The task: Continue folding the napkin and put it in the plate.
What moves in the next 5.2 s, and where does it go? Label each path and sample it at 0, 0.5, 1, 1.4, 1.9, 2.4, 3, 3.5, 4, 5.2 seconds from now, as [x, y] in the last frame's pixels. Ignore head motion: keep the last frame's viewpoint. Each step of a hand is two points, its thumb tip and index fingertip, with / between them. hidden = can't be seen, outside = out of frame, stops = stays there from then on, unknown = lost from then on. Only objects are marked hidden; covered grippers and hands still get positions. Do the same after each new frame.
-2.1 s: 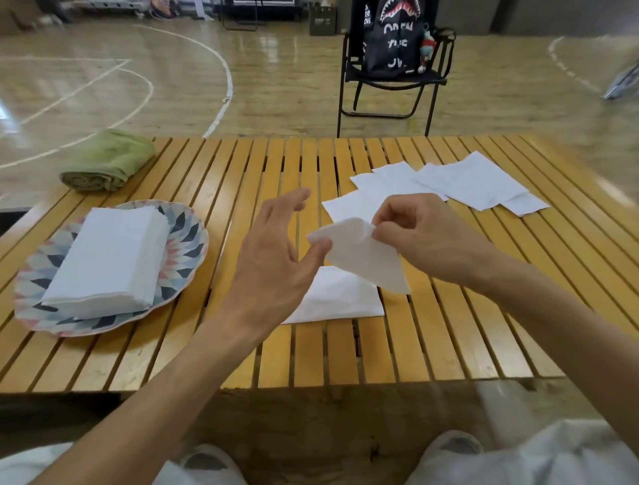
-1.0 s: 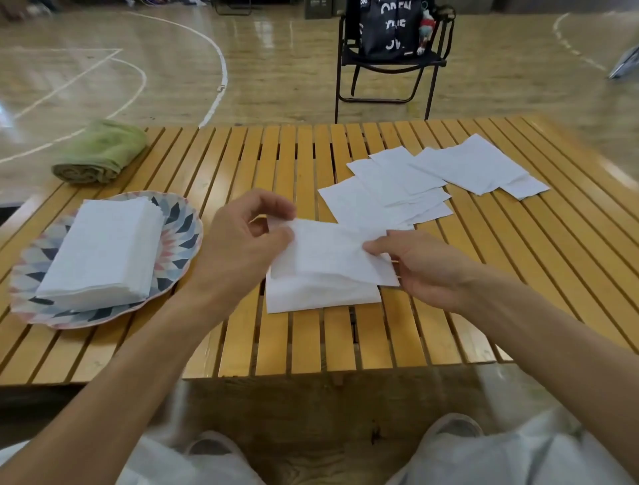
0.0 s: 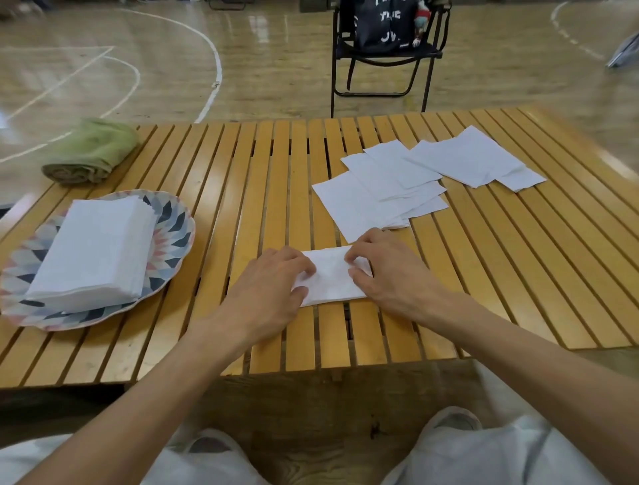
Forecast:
white paper napkin: [349, 205] [349, 205] [368, 188] [358, 173] [316, 197] [310, 211] [309, 250] [309, 281] [310, 280] [324, 289]
left hand: [307, 282]/[316, 262] [305, 283]/[313, 262] [305, 283]/[314, 261] [317, 249]/[307, 217] [287, 199]/[285, 180] [276, 204]/[281, 195] [261, 215]/[276, 237] [274, 271]/[280, 265] [275, 274]/[276, 258] [310, 288]/[317, 262]
right hand: [349, 263]/[344, 254] [351, 254]/[357, 234] [402, 183]/[397, 172] [415, 161]/[415, 154] [394, 179]/[395, 172] [375, 208]/[368, 214] [365, 240]/[356, 234] [355, 259]/[350, 253] [350, 258]/[351, 251] [378, 235]/[385, 214]

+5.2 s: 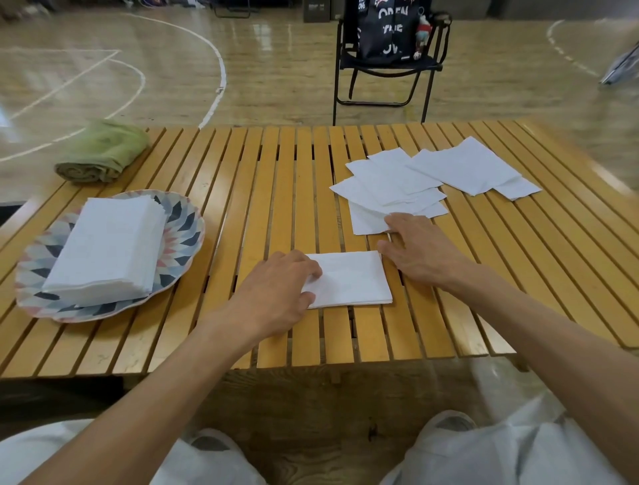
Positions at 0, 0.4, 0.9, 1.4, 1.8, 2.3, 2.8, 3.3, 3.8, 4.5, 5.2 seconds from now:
white paper napkin: [374, 197] [392, 191] [392, 208] [349, 240] [334, 235] [337, 223] [332, 215] [336, 252] [338, 275] [336, 278] [336, 283]
left hand: [315, 288]/[322, 263] [317, 269]/[320, 237] [340, 237]/[296, 184] [320, 222]/[278, 156] [305, 221]/[302, 200] [292, 213]/[290, 205] [287, 201]/[291, 205] [293, 244]/[302, 230] [298, 275]/[307, 259] [311, 284]/[318, 270] [311, 288]/[318, 271]
right hand: [381, 239]/[388, 219] [427, 174]/[427, 163] [427, 159]/[406, 141] [398, 193]/[387, 208] [376, 222]/[371, 207] [383, 207]/[385, 208] [392, 203]/[381, 207] [379, 256]/[370, 242] [379, 271]/[368, 262] [356, 278]/[351, 262] [373, 252]/[383, 226]

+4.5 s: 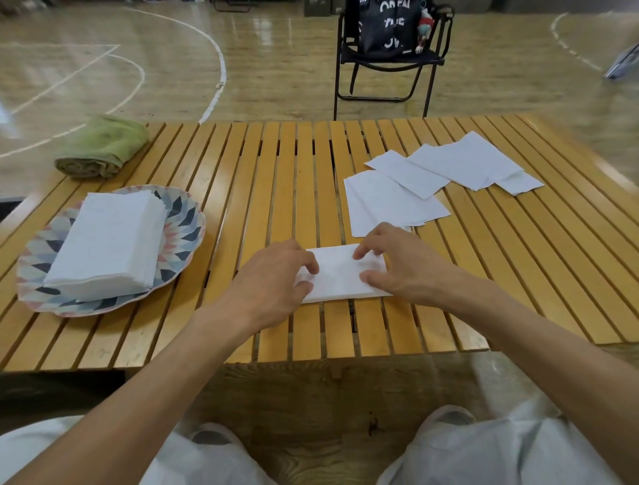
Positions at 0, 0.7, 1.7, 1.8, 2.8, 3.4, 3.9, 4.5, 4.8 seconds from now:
stack of folded white napkins: [337, 280] [337, 280] [337, 280] [337, 280] [337, 280] [337, 280] [337, 295] [325, 275] [305, 210]
white paper napkin: [393, 199] [393, 199] [354, 224] [346, 228] [340, 266] [339, 269] [338, 291] hidden hidden
left hand: [312, 279]/[318, 266] [312, 283]/[319, 267] [311, 215]/[316, 207] [304, 215]/[312, 209] [298, 251]/[288, 243] [303, 262]/[298, 238] [314, 286]/[317, 257] [327, 256]/[329, 255] [316, 220]/[314, 174]
right hand: [357, 273]/[352, 257] [374, 247]/[384, 221] [399, 192]/[381, 189] [387, 205]/[376, 204] [378, 247]/[383, 259] [374, 252]/[376, 247] [353, 287]/[349, 255] [351, 240]/[339, 195] [322, 222]/[313, 204]

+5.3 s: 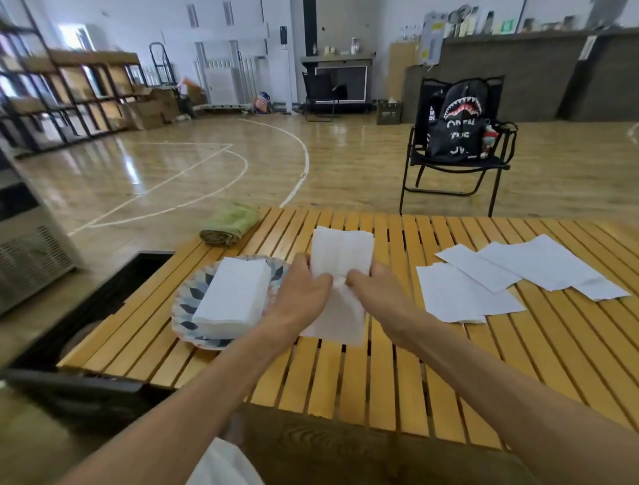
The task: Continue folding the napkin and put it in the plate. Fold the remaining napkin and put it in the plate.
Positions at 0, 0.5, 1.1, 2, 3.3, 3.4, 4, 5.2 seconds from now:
stack of folded white napkins: [337, 284] [222, 275] [226, 294] [235, 290] stops
white paper napkin: [449, 294] [449, 294] [449, 294] [449, 294] [440, 354] [442, 353] [452, 356] [452, 356]
white paper napkin: hidden hidden hidden hidden [472, 301] [472, 301] [472, 295] [455, 308]
left hand: [326, 273]/[319, 259] [222, 266]/[207, 252] [230, 273]/[234, 254] [360, 286]/[365, 267] [399, 363]/[414, 352] [402, 366]/[414, 352] [405, 370]/[411, 348] [408, 369]/[414, 358]
right hand: [348, 273]/[340, 264] [246, 267]/[253, 263] [240, 272]/[249, 254] [371, 286]/[371, 283] [439, 358]/[432, 350] [454, 340]/[449, 331] [489, 311]/[499, 315] [444, 328]/[465, 323]

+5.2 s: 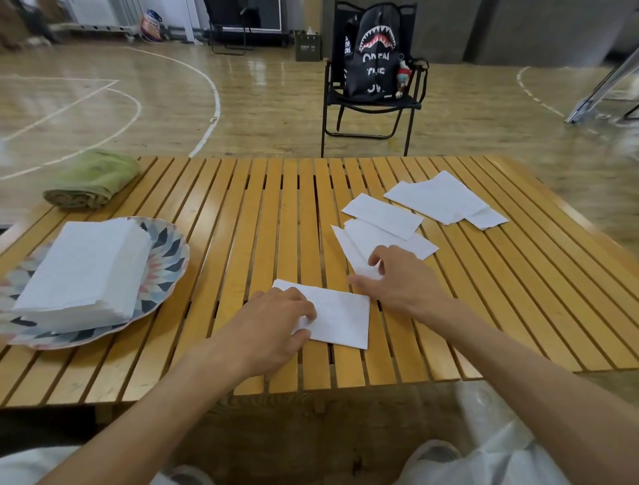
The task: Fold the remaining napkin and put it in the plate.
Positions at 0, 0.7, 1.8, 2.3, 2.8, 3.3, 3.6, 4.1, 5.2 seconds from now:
white paper napkin: [357, 253] [375, 223] [339, 259] [328, 284] [328, 255] [323, 303] [326, 309] [324, 316] [308, 315]
white paper napkin: [382, 216] [382, 216] [382, 216] [382, 216] [382, 216] [382, 216] [382, 216] [382, 216] [364, 226]
left hand: [312, 322]/[320, 309] [319, 310]/[321, 274] [314, 263]/[313, 255] [313, 260]/[318, 254] [290, 245]/[271, 231] [283, 279]/[272, 264] [285, 285]/[290, 284] [288, 301]/[293, 281] [302, 281]/[292, 243]
right hand: [349, 274]/[370, 265] [407, 204]/[396, 205] [364, 241]/[341, 242] [359, 228]/[354, 246] [354, 240]/[344, 238] [355, 297]/[368, 314] [355, 305]/[375, 328] [352, 311]/[381, 315] [412, 218]/[411, 208]

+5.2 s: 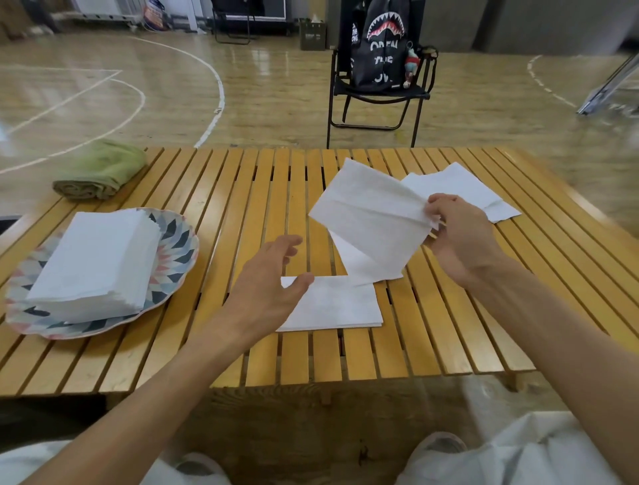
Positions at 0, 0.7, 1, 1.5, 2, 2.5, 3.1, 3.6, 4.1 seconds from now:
white paper napkin: [374, 218] [328, 269] [316, 262] [325, 262] [323, 253] [324, 249] [328, 232] [328, 290] [330, 301]
left hand: [312, 274]/[302, 235] [298, 233]/[303, 227] [278, 226]/[282, 223] [300, 243]/[296, 225] [292, 240]/[294, 230] [295, 235]/[287, 230] [275, 221]/[292, 227] [291, 287]/[295, 277] [296, 304]/[290, 291]
right hand: [425, 210]/[424, 200] [365, 229]/[348, 242] [351, 254]/[336, 256] [366, 238]/[348, 237] [369, 237]/[363, 238] [364, 241]/[356, 238] [399, 227]/[368, 229] [365, 289]/[359, 288] [367, 278]/[365, 284]

